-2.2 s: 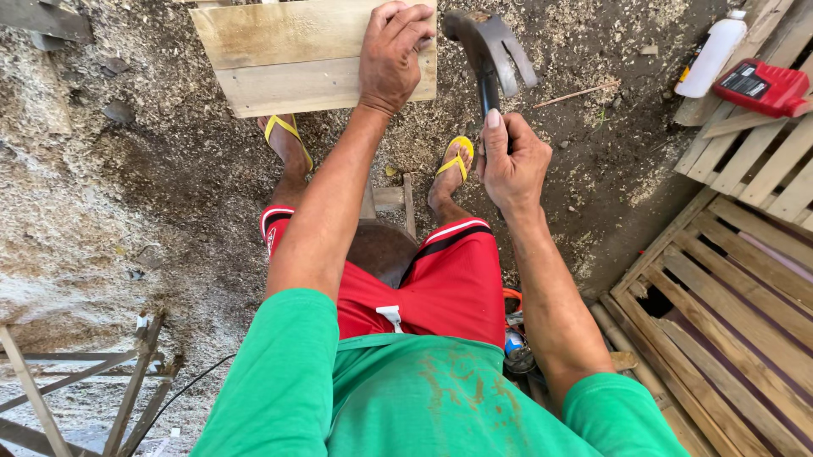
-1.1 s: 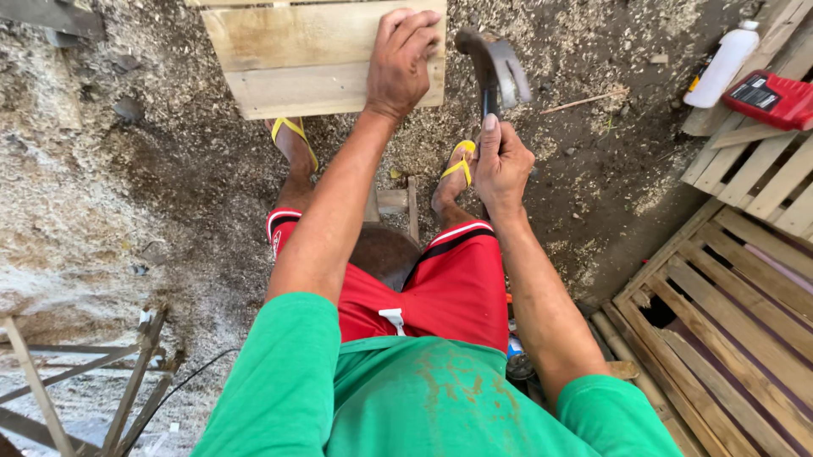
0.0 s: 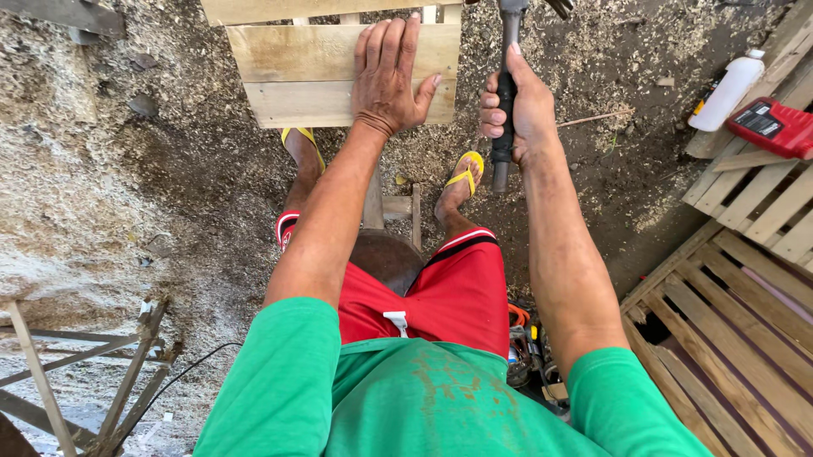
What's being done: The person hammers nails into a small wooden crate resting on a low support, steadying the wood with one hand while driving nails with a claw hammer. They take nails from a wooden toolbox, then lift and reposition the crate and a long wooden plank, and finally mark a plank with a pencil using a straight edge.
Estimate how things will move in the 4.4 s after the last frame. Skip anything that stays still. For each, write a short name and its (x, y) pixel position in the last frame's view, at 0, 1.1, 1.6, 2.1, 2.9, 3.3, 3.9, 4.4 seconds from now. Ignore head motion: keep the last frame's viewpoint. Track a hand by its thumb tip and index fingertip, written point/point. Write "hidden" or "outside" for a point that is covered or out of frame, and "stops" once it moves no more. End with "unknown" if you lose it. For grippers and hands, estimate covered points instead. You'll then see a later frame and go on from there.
claw hammer with black grip: (509, 57) (490, 119) (496, 122) (506, 125) (495, 80) (513, 84) (530, 182) (520, 180)
small slatted wooden crate: (346, 56) (332, 55) (342, 55) (359, 58) (355, 54) (351, 56) (334, 84) (325, 83)
left hand: (440, 75)/(414, 9) (446, 57)/outside (457, 62)/outside (470, 63)/outside (468, 61)/outside (456, 56)/outside (432, 73)/(418, 13) (427, 80)/(412, 19)
right hand: (518, 49)/(497, 87) (501, 119)/(483, 154) (504, 122)/(486, 157) (514, 131)/(495, 162) (460, 118)/(477, 76) (507, 118)/(498, 132) (514, 212)/(502, 200) (512, 196)/(501, 176)

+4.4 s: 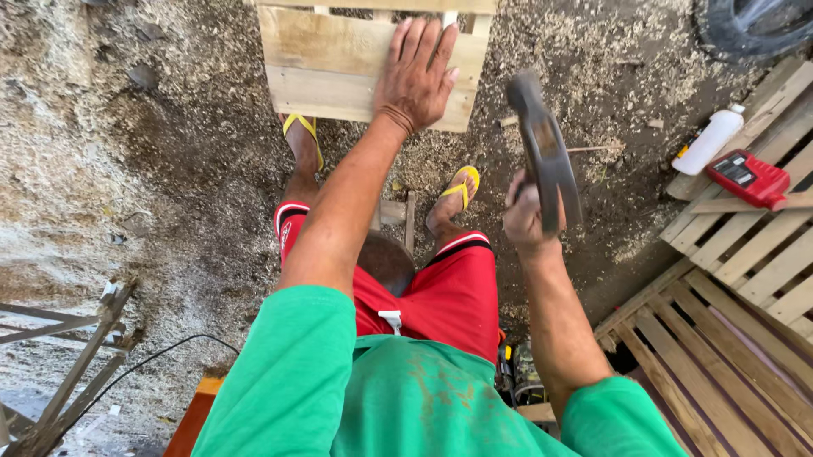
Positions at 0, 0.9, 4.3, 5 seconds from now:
claw hammer with black grip: (540, 165) (508, 133) (307, 95) (542, 151)
small slatted wooden crate: (371, 51) (374, 57) outside (370, 51)
right hand: (532, 178)/(521, 160) (509, 157)/(505, 152) (277, 136)/(298, 170) (520, 175)/(518, 192)

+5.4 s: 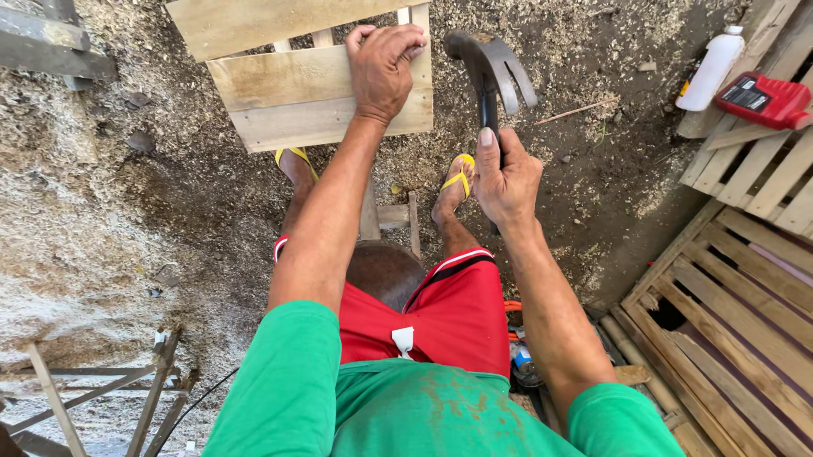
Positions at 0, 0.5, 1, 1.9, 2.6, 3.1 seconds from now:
claw hammer with black grip: (488, 102) (472, 96) (489, 92) (466, 72) (481, 81) (465, 73)
small slatted wooden crate: (311, 69) (315, 61) (316, 60) (322, 51) (328, 54) (331, 51)
left hand: (435, 20)/(439, 17) (431, 13)/(441, 11) (452, 35)/outside (449, 30)/(412, 17) (451, 32)/(416, 19) (457, 28)/(423, 18)
right hand: (485, 133)/(482, 149) (465, 124)/(469, 123) (482, 123)/(482, 136) (471, 106)/(476, 113) (480, 105)/(480, 104) (473, 91)/(477, 98)

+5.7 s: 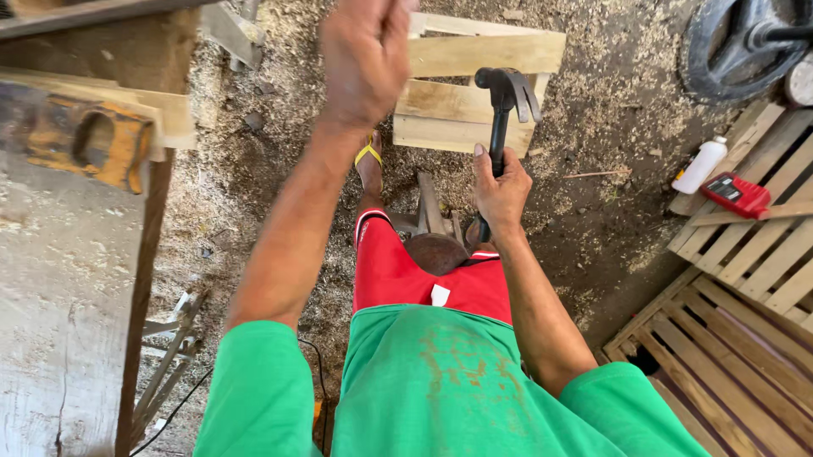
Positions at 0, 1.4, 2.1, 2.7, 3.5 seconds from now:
claw hammer with black grip: (499, 129) (495, 136) (504, 138) (503, 139) (515, 142)
small slatted wooden crate: (473, 86) (470, 112) (468, 108) (471, 106) (474, 102)
right hand: (480, 147)/(482, 163) (497, 155)/(497, 166) (504, 159)/(501, 172) (499, 157)/(500, 154) (508, 157)/(507, 157)

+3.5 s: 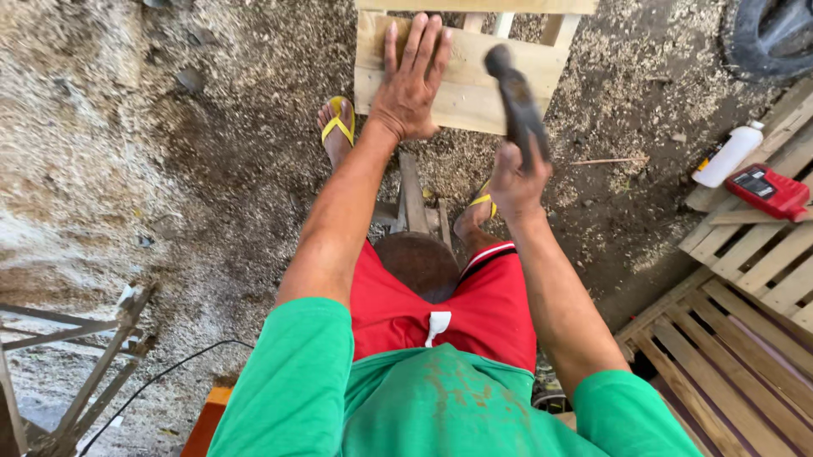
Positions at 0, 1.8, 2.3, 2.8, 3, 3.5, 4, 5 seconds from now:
claw hammer with black grip: (518, 114) outside (403, 46) (467, 119) (470, 118) (442, 98) (439, 92) (420, 68)
small slatted wooden crate: (464, 57) (471, 34) (471, 34) (471, 34) (471, 34) (473, 54) (479, 59) (487, 52)
right hand: (508, 135)/(506, 135) (318, 45)/(346, 96) (382, 80)/(403, 126) (446, 145)/(456, 164) (453, 144)/(461, 162) (430, 122)/(443, 150) (430, 119)/(444, 142) (426, 100)/(435, 122)

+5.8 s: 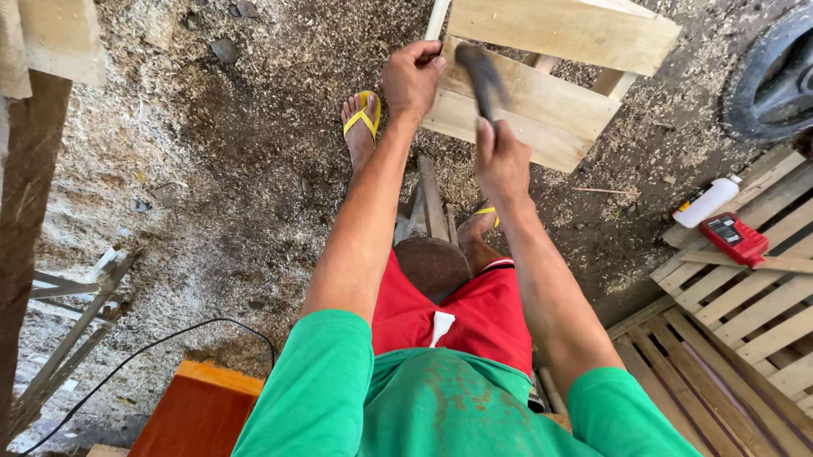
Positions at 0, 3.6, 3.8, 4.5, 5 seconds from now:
claw hammer with black grip: (485, 94) (529, 94) (531, 107) (511, 150) (505, 137)
small slatted wooden crate: (540, 76) (547, 59) (547, 59) (539, 99) (537, 98)
right hand: (493, 120)/(495, 128) (505, 121)/(502, 159) (509, 131)/(505, 165) (498, 169)/(501, 183) (495, 161)/(497, 178)

